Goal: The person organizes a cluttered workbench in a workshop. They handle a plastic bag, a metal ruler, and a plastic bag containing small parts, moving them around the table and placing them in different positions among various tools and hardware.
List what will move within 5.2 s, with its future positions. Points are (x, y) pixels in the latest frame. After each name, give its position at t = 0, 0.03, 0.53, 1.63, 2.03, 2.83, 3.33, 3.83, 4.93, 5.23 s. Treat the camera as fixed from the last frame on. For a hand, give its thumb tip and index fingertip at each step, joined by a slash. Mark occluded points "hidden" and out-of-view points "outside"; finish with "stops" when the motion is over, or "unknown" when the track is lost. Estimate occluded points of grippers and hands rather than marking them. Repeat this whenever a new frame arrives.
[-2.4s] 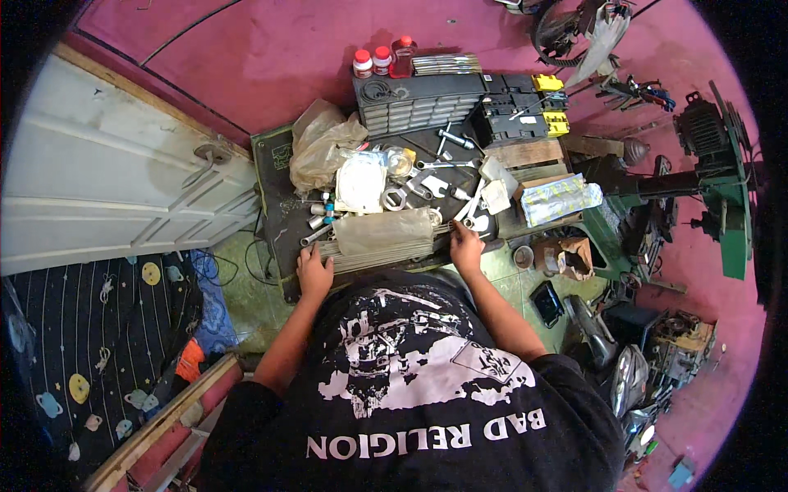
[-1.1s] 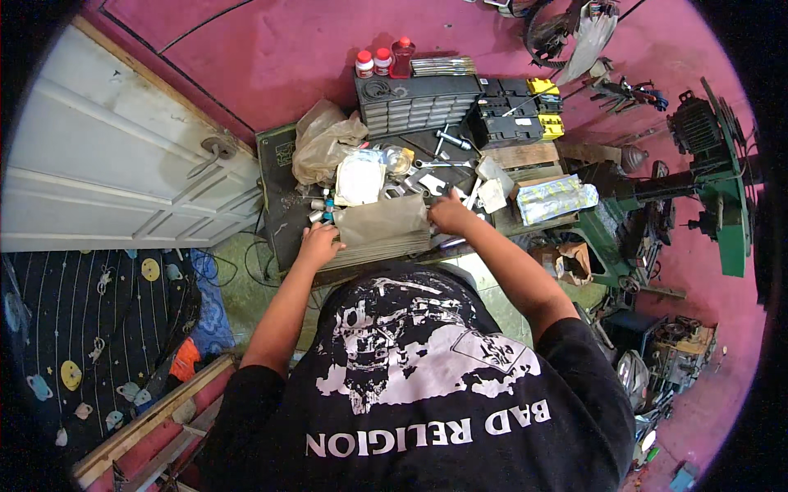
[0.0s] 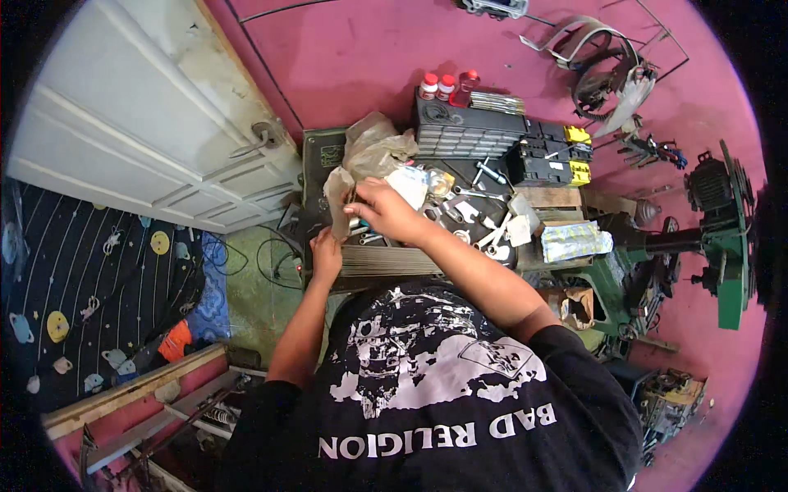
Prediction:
translucent plastic sleeve with welding rods: (337, 202) (334, 203) (302, 212) (297, 213) (303, 209) (346, 219) (352, 221) (330, 219) (300, 233) (298, 237)
left hand: (340, 238)/(342, 231) (339, 238)/(340, 230) (322, 243)/(324, 236) (323, 241)/(318, 235) (324, 242)/(320, 235) (335, 248)/(333, 239) (332, 247)/(331, 238) (324, 248)/(323, 240) (321, 256)/(314, 248) (317, 250)/(293, 228)
right hand: (347, 212)/(354, 201) (343, 213)/(351, 202) (308, 228)/(310, 214) (306, 220)/(301, 203) (312, 221)/(315, 207) (382, 235)/(377, 224) (389, 227)/(381, 215) (352, 242)/(345, 188) (304, 232)/(303, 228) (305, 232)/(303, 227)

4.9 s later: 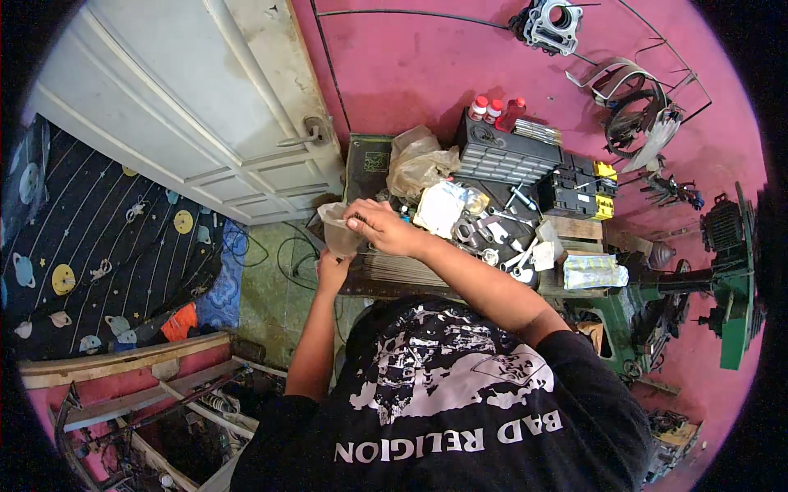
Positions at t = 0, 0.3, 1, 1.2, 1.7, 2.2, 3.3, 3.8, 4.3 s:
translucent plastic sleeve with welding rods: (339, 230) (339, 231) (344, 230) (333, 218) (342, 217) (359, 200) (442, 235) stops
left hand: (352, 257)/(345, 248) (354, 248)/(333, 224) (359, 247)/(357, 235) (359, 236)/(356, 221) (354, 218)/(346, 202) (363, 226)/(369, 211) (415, 238)/(415, 232) (411, 249)/(407, 232) (395, 266)/(394, 254)
right hand: (350, 225)/(349, 223) (352, 225)/(348, 222) (358, 230)/(351, 224) (346, 230)/(342, 226) (328, 211)/(325, 203) (373, 193)/(370, 189) (482, 247)/(482, 241) (484, 255)/(487, 245) (454, 274)/(449, 262)

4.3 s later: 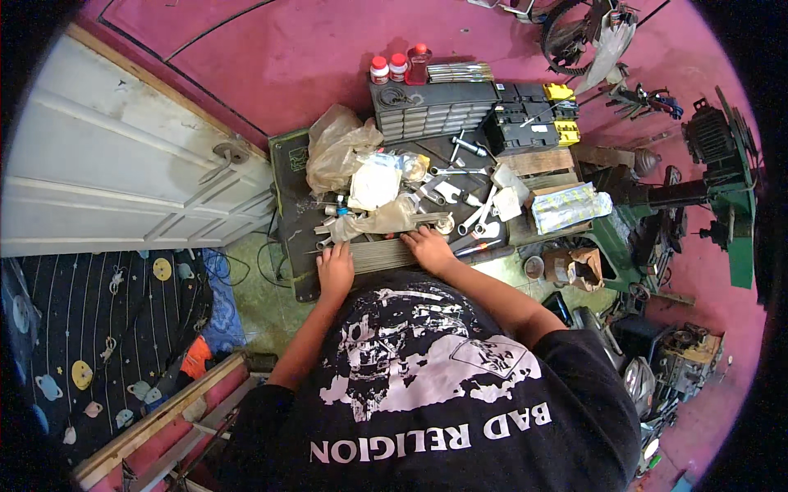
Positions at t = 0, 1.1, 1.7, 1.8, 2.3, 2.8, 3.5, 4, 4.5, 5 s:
small bunch of welding rods: hidden hidden hidden hidden hidden hidden (406, 241) (304, 270) (279, 287) (284, 260)
left hand: (352, 256)/(348, 244) (361, 249)/(359, 245) (372, 251)/(371, 245) (373, 251)/(372, 245) (370, 248)/(371, 243) (374, 248)/(378, 243) (379, 250)/(381, 244) (316, 269)/(313, 260) (295, 278)/(290, 268) (298, 266)/(303, 260)
right hand: (414, 247)/(406, 236) (422, 240)/(420, 236) (423, 246)/(420, 236) (423, 245)/(420, 237) (418, 241)/(419, 236) (421, 243)/(422, 238) (438, 245)/(434, 241) (308, 285)/(294, 271) (271, 290)/(269, 281) (319, 278)/(306, 247)

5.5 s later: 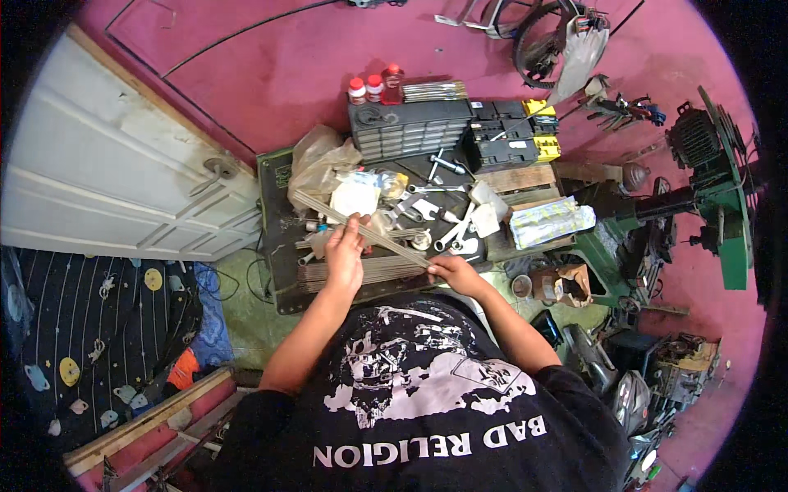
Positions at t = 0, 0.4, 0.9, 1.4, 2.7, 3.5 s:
small bunch of welding rods: (363, 230) (454, 247) (442, 235) (390, 237) hidden hidden
left hand: (352, 221)/(359, 217) (420, 233)/(427, 232) (403, 231)/(408, 230) (396, 232)/(400, 229) (348, 279)/(346, 275) (343, 268)/(342, 265)
right hand: (430, 270)/(430, 277) (516, 262)/(519, 271) (497, 233)/(499, 239) (431, 229)/(433, 233) (418, 259)/(419, 239) (385, 260)/(386, 257)

